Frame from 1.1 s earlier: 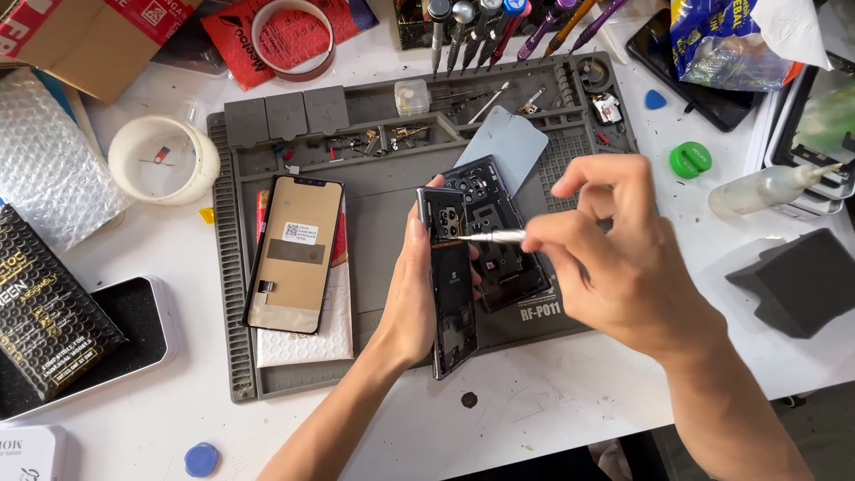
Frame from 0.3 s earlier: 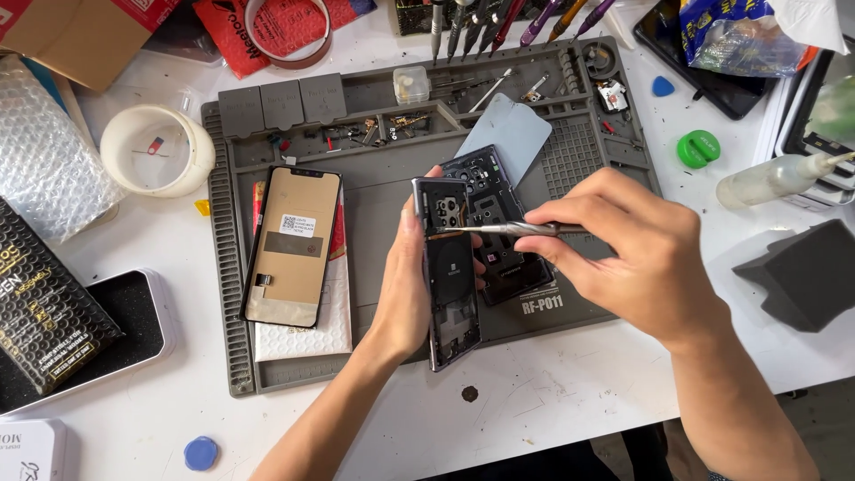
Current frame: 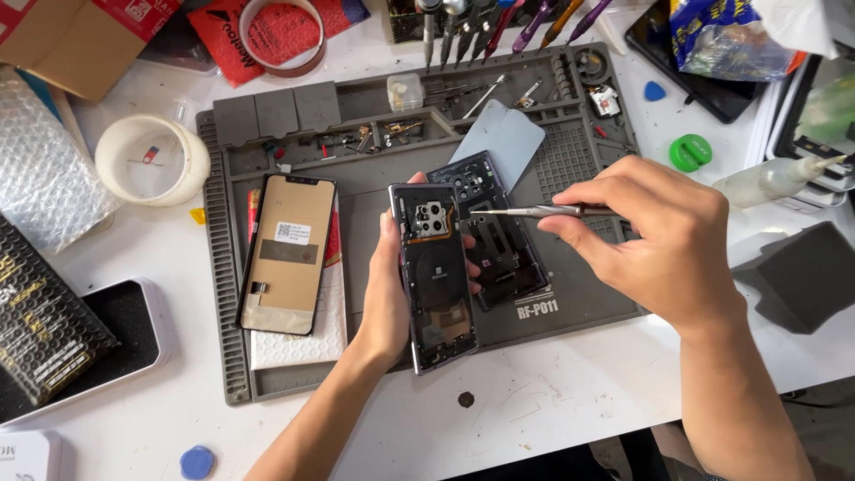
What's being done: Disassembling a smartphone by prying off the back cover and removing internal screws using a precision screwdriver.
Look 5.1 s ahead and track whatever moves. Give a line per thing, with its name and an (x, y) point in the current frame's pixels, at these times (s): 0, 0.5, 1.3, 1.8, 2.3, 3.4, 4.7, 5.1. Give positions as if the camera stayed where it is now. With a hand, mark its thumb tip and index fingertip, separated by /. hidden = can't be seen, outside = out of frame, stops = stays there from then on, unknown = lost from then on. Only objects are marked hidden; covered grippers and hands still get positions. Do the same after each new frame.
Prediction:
opened smartphone with exposed internals: (436, 278) (438, 284) (444, 290) (445, 289) (447, 287) (442, 288) (449, 293) (445, 285)
silver precision screwdriver: (545, 211) (493, 249) (501, 250) (508, 244) (509, 242) (505, 216) (524, 207) (540, 199)
left hand: (386, 219)/(418, 178) (392, 224)/(429, 180) (407, 226)/(437, 181) (407, 228)/(435, 180) (409, 225)/(441, 181) (409, 223)/(445, 186) (422, 227)/(451, 188) (409, 219)/(447, 184)
right hand: (541, 214)/(566, 205) (492, 251)/(512, 242) (500, 255)/(513, 244) (513, 246)/(523, 232) (504, 272)/(522, 221) (499, 217)/(526, 213) (509, 241)/(535, 173) (540, 196)/(561, 191)

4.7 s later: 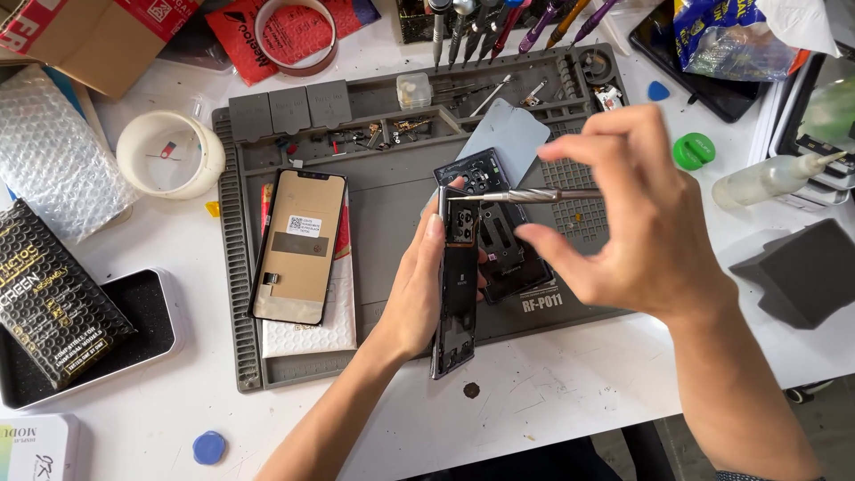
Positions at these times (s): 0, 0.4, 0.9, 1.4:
opened smartphone with exposed internals: (457, 282) (454, 275) (446, 271) (443, 272)
silver precision screwdriver: (532, 196) (547, 190) (565, 178) (502, 184)
left hand: (432, 216)/(460, 181) (419, 208)/(456, 177) (404, 207)/(446, 176) (411, 207)/(488, 239)
right hand: (517, 229)/(542, 165) (548, 187)/(568, 181) (562, 184)/(564, 165) (475, 196)/(476, 192)

